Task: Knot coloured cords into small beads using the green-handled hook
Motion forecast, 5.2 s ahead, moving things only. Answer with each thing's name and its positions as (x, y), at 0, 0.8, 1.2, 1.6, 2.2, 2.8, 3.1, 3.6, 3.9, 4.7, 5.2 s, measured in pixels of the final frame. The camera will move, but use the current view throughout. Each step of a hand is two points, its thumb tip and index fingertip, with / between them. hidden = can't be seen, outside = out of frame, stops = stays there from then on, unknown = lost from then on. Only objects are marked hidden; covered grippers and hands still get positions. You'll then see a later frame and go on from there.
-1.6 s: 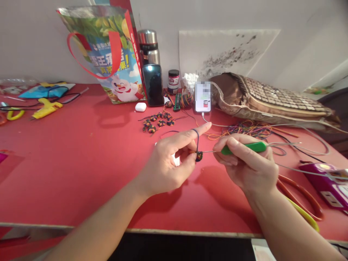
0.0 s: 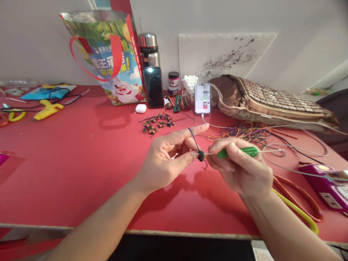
green-handled hook: (238, 152) (226, 154) (223, 147) (218, 147) (214, 148) (204, 137) (208, 138) (203, 138) (202, 138) (205, 137) (204, 141)
multicoloured cord bead with loose ends: (201, 155) (193, 147) (192, 140) (186, 140) (186, 140) (179, 135) (182, 136) (181, 133) (179, 134) (186, 136) (183, 135)
left hand: (203, 153)/(213, 130) (206, 153)/(200, 125) (196, 138)/(196, 123) (185, 141)/(188, 126) (189, 141)/(187, 124) (187, 135)/(182, 119) (190, 136)/(183, 123) (188, 134)/(180, 119) (187, 133)/(182, 120) (189, 133)/(187, 123) (189, 132)/(185, 122)
right hand: (228, 144)/(214, 152) (219, 147)/(204, 140) (217, 136)/(202, 133) (210, 138)/(197, 134) (212, 139)/(200, 132) (202, 129)/(188, 126) (203, 131)/(194, 126) (202, 129)/(193, 128) (201, 134)/(196, 135) (204, 129)/(197, 131) (201, 135)/(194, 132)

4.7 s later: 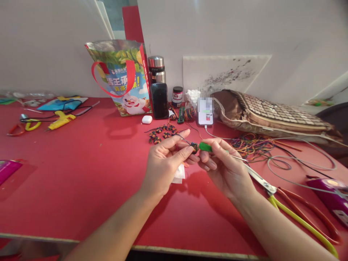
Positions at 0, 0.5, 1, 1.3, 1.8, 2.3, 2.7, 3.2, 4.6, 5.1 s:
green-handled hook: (212, 149) (212, 154) (215, 150) (216, 149) (217, 149) (218, 149) (222, 150) (227, 151) (220, 149) (214, 151)
multicoloured cord bead with loose ends: (194, 148) (192, 147) (190, 146) (189, 145) (187, 145) (186, 145) (184, 146) (185, 150) (190, 144) (198, 150)
left hand: (197, 146)/(194, 136) (198, 145)/(193, 135) (195, 143)/(190, 131) (195, 143)/(188, 130) (194, 143)/(187, 130) (192, 143)/(186, 127) (190, 144)/(187, 129) (188, 148)/(191, 135) (199, 148)/(194, 132) (208, 154)/(200, 140)
right hand: (211, 142)/(205, 144) (209, 148)/(201, 144) (213, 143)/(206, 142) (214, 142)/(207, 141) (216, 143)/(208, 140) (217, 144)/(209, 141) (218, 145)/(212, 143) (222, 146)/(216, 146) (219, 141)/(212, 143) (216, 142)/(207, 143)

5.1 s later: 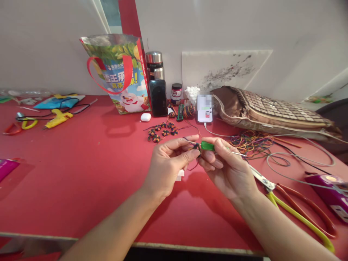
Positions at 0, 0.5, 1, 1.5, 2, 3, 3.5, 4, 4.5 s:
green-handled hook: (213, 148) (214, 151) (216, 151) (212, 150) (229, 154) (233, 151) (225, 154) (215, 162) (208, 172)
multicoloured cord bead with loose ends: (197, 147) (198, 151) (196, 150) (195, 149) (205, 165) (200, 159) (198, 155) (188, 148) (189, 147)
left hand: (207, 151)/(199, 137) (208, 155)/(202, 146) (205, 153)/(193, 129) (206, 152)/(196, 129) (211, 166)/(210, 142) (204, 160)/(208, 151) (207, 158)/(199, 135) (191, 146)/(189, 135) (192, 145)/(189, 127)
right hand: (215, 139)/(206, 141) (212, 139)/(208, 145) (214, 141)/(205, 144) (218, 138)/(204, 143) (230, 129)/(217, 153) (236, 124)/(224, 148) (232, 137)/(213, 149) (199, 159)/(193, 150) (194, 162)/(188, 152)

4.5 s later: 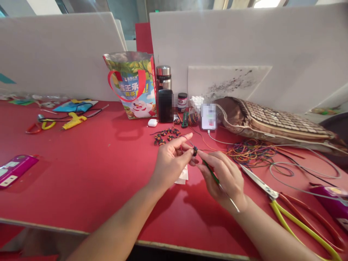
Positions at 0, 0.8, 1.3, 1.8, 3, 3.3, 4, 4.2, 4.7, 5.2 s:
green-handled hook: (212, 173) (235, 161) (233, 162) (234, 160) (219, 154) (218, 154) (215, 159) (215, 157) (216, 157) (213, 158)
left hand: (197, 149)/(194, 133) (194, 153)/(203, 153) (194, 153)/(199, 157) (196, 154)/(199, 160) (201, 151)/(199, 137) (200, 150)/(195, 134) (195, 148)/(193, 134) (196, 148)/(192, 134) (208, 152)/(197, 131) (205, 150)/(192, 127)
right hand: (199, 164)/(194, 154) (221, 151)/(214, 156) (221, 152)/(214, 159) (221, 150)/(217, 153) (216, 145)/(206, 147) (215, 146)/(204, 148) (211, 154)/(201, 148) (214, 151)/(202, 147) (216, 154)/(204, 149) (208, 154)/(202, 147)

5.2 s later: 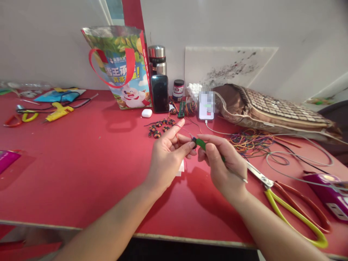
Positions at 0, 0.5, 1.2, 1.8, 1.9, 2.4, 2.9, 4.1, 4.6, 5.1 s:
green-handled hook: (210, 150) (213, 149) (218, 148) (220, 147) (221, 147) (223, 148) (226, 148) (211, 145) stops
multicoloured cord bead with loose ends: (194, 142) (192, 142) (187, 139) (185, 138) (185, 138) (183, 141) (183, 145) (192, 142) stops
left hand: (202, 141)/(188, 117) (197, 140)/(189, 119) (193, 137)/(185, 117) (191, 136)/(182, 115) (190, 136)/(182, 115) (188, 140)/(185, 118) (187, 143)/(189, 123) (202, 141)/(192, 121) (202, 142)/(192, 134) (204, 144)/(189, 121)
right hand: (205, 146)/(198, 139) (211, 145)/(202, 140) (217, 142)/(206, 140) (218, 142)/(208, 139) (218, 142)/(208, 139) (219, 142)/(210, 141) (224, 143)/(214, 144) (212, 137)/(202, 138) (209, 140)/(198, 136) (212, 134)/(199, 135)

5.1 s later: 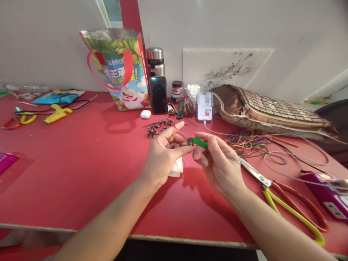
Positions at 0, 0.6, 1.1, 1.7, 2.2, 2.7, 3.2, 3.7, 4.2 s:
green-handled hook: (207, 146) (207, 145) (209, 145) (207, 148) (210, 145) (219, 148) (222, 147) (217, 146) (211, 146)
multicoloured cord bead with loose ends: (189, 143) (191, 139) (191, 140) (191, 140) (193, 143) (196, 150) (195, 150) (194, 149) (194, 145)
left hand: (201, 145)/(187, 122) (190, 139)/(185, 123) (192, 139)/(181, 119) (193, 140)/(183, 122) (195, 142)/(188, 124) (197, 148)/(191, 124) (196, 148)/(192, 124) (195, 148)/(191, 123) (198, 145)/(191, 124)
right hand: (209, 135)/(197, 135) (212, 134)/(198, 134) (216, 134)/(200, 136) (211, 142)/(199, 135) (218, 128)/(200, 135) (220, 126)/(208, 144) (222, 126)/(211, 143) (224, 125)/(209, 143) (212, 137)/(201, 137)

